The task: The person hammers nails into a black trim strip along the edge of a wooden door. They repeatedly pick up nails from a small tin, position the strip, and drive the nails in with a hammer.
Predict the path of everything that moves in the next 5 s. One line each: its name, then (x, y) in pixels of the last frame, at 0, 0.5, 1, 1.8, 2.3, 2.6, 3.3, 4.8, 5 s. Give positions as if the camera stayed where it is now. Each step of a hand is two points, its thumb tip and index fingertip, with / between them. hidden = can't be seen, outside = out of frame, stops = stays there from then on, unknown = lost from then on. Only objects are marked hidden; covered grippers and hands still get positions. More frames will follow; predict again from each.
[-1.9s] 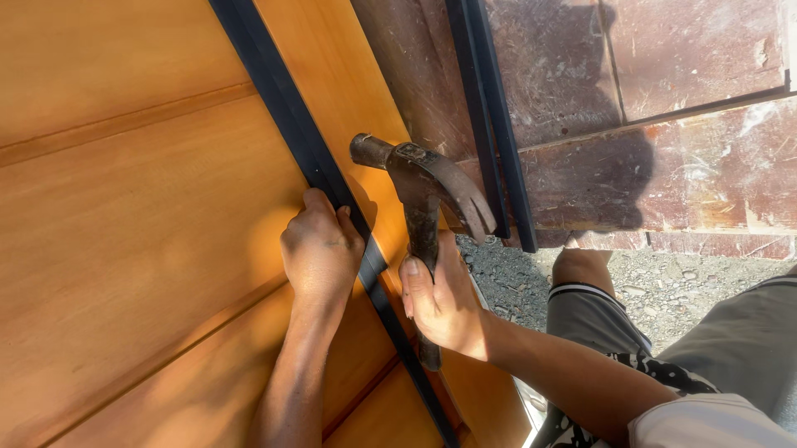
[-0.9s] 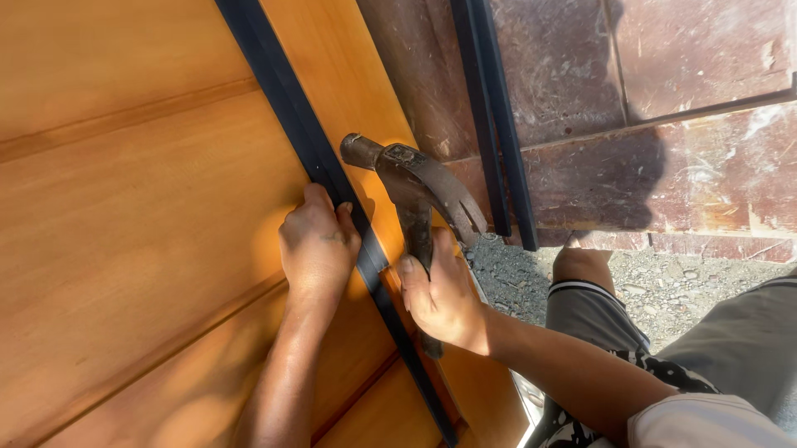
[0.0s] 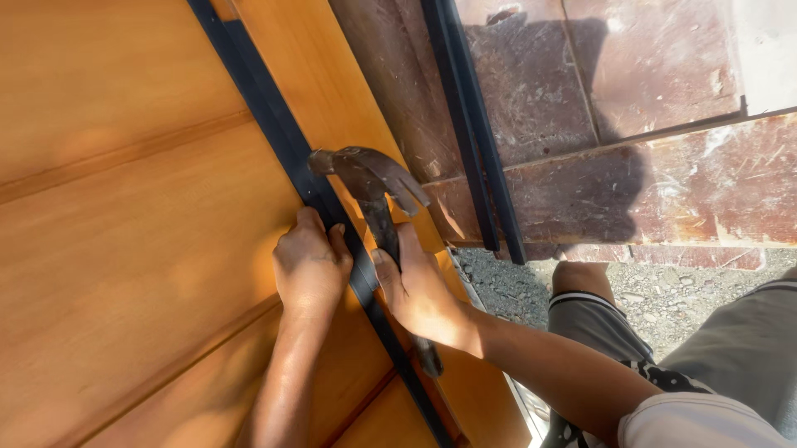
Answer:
claw hammer: (381, 227) (546, 361) hidden outside outside outside outside (470, 404) (448, 398)
left hand: (335, 224)/(318, 228) (340, 231)/(319, 228) (330, 4)/(327, 9) outside (247, 157)/(245, 149) (218, 339)/(223, 337) (356, 308)/(369, 306) (368, 318)/(381, 320) (370, 318)/(382, 317)
right hand: (367, 250)/(377, 242) (536, 400)/(530, 351) outside outside outside outside outside/(562, 423) (458, 402)/(458, 375) (433, 402)/(434, 363)

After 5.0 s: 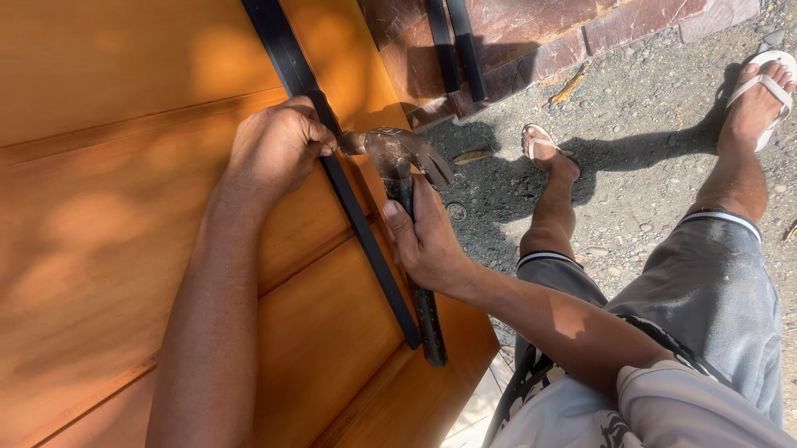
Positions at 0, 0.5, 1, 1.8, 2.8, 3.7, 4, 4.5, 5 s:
claw hammer: (403, 209) (401, 201) (428, 195) (426, 190) (394, 198) (379, 198) (370, 198) (390, 193) (429, 167)
left hand: (323, 145)/(336, 142) (322, 141)/(332, 141) (311, 139)/(331, 130) (304, 115)/(325, 91) (300, 119)/(317, 97) (312, 121)/(324, 81) (303, 116)/(317, 67) (297, 125)/(319, 64) (295, 125)/(318, 80)
right hand: (386, 202)/(389, 180) (384, 189)/(390, 162) (414, 185)/(417, 161) (421, 194)/(416, 186) (386, 202)/(389, 191) (376, 200)/(383, 201) (371, 192)/(373, 188) (375, 195)/(382, 182) (417, 180)/(412, 166)

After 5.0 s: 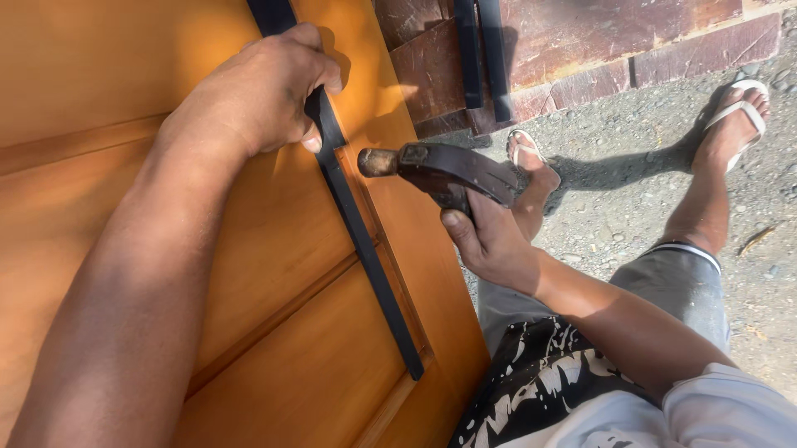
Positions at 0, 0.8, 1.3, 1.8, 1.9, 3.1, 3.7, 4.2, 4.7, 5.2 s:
claw hammer: (458, 197) (468, 193) (442, 198) (411, 199) (400, 184) (428, 184) (438, 172) (687, 273) outside outside
left hand: (306, 139)/(337, 88) (317, 128)/(334, 84) (319, 123)/(336, 80) (326, 128)/(347, 81) (328, 129)/(348, 83) (322, 122)/(347, 74) (317, 118)/(347, 66) (393, 95)/(393, 92) (576, 310)/(571, 315) (429, 348)/(456, 342)
right hand: (446, 212)/(437, 193) (440, 206)/(437, 195) (418, 207)/(421, 198) (415, 220)/(414, 204) (407, 218)/(408, 206) (408, 192)/(405, 178) (425, 198)/(424, 182) (693, 279)/(705, 232) outside outside

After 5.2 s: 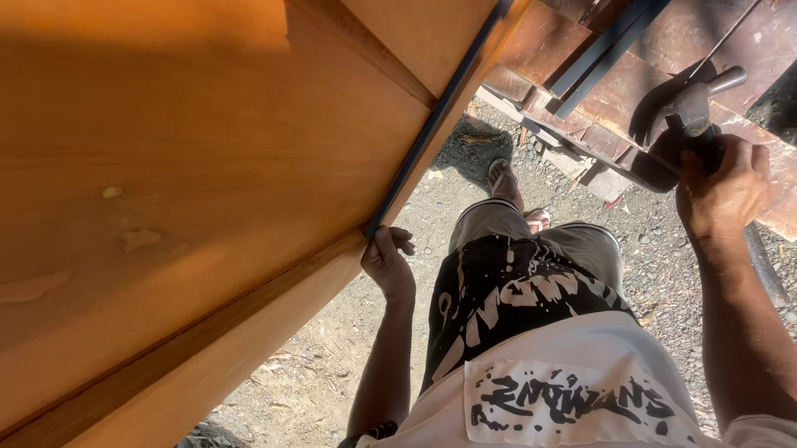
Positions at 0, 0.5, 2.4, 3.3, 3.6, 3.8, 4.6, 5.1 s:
claw hammer: (710, 156) (724, 141) (730, 138) stops
short black trim strip: (506, 6) (506, 6) (506, 6) outside outside outside (703, 19) (516, 131)
left hand: (380, 224)/(404, 232) (377, 242)/(409, 235) unknown
right hand: (696, 164)/(716, 153) (715, 115)/(740, 93) outside outside outside outside outside (651, 9)/outside

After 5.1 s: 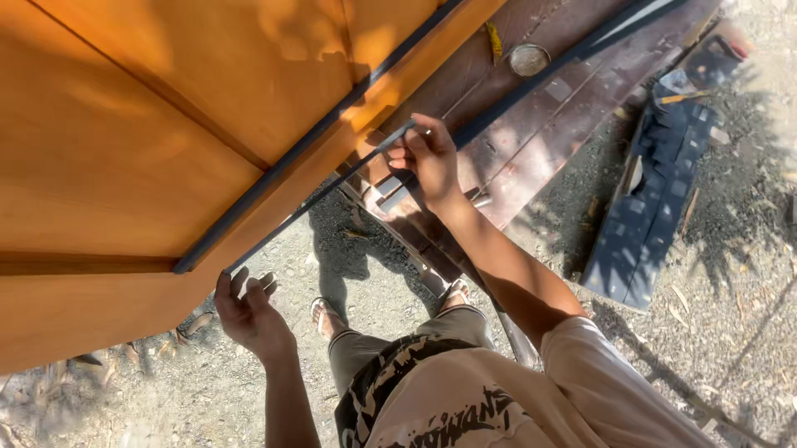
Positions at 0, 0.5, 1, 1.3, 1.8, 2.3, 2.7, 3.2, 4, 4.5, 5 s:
claw hammer: (504, 317) (504, 317) (504, 317) (504, 317) (504, 317) (504, 317) (504, 317) (517, 237) (539, 217) (525, 215) (566, 277)
short black trim strip: (321, 194) (295, 183) (289, 181) (283, 180) (279, 180) (278, 183) (276, 176) stops
small round nail tin: (529, 60) (529, 60) (529, 60) (529, 60) (529, 60) (529, 60) (529, 60) (529, 60) (529, 60) (500, 57) (448, 219)
left hand: (255, 284)/(232, 270) (253, 282)/(215, 265) (255, 269)/(198, 266) (252, 268)/(194, 268) (247, 264)/(189, 266) (255, 250)/(198, 257) (325, 271)/(303, 256) (452, 204)/(451, 206) (509, 51)/(496, 54) (483, 63)/(469, 66) (429, 218)/(422, 223)
right hand: (414, 137)/(414, 124) (373, 111)/(373, 103) (368, 103)/(369, 98) (362, 105)/(366, 103) (345, 122)/(343, 108) (349, 144)/(345, 102) (441, 149)/(436, 135) (466, 245)/(484, 227) (481, 243)/(499, 235) (478, 242)/(496, 236) (544, 290)/(547, 288)

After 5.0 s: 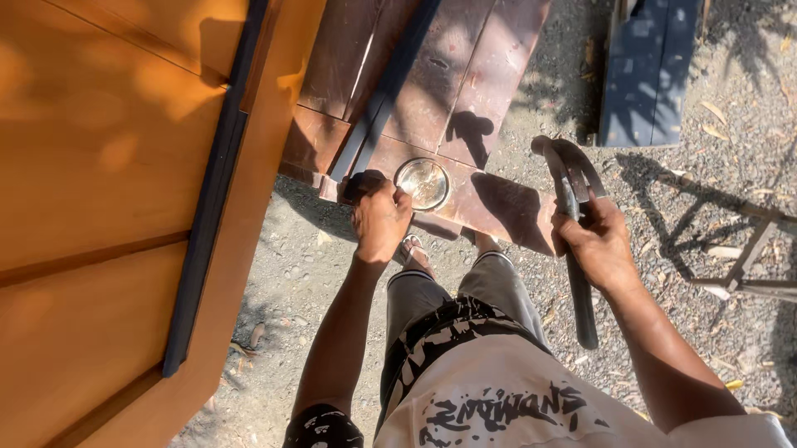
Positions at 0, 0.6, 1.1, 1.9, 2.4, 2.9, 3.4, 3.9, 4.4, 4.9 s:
claw hammer: (574, 230) (554, 398) (546, 393) (502, 405) outside (385, 416) (347, 393) (316, 366) (282, 345) (292, 346)
left hand: (400, 192)/(396, 200) (417, 178)/(420, 168) (408, 174)/(403, 157) (367, 214)/(376, 212) (207, 283)/(209, 277) (202, 258)/(209, 257) (214, 265)/(219, 260) stops
right hand: (556, 224)/(558, 221) (547, 389)/(550, 383) (537, 390)/(537, 383) (495, 396)/(496, 394) (440, 446)/(439, 442) (375, 402)/(366, 384) (327, 378)/(310, 369) (292, 351)/(277, 344) (257, 327)/(255, 304) (264, 324)/(258, 305)

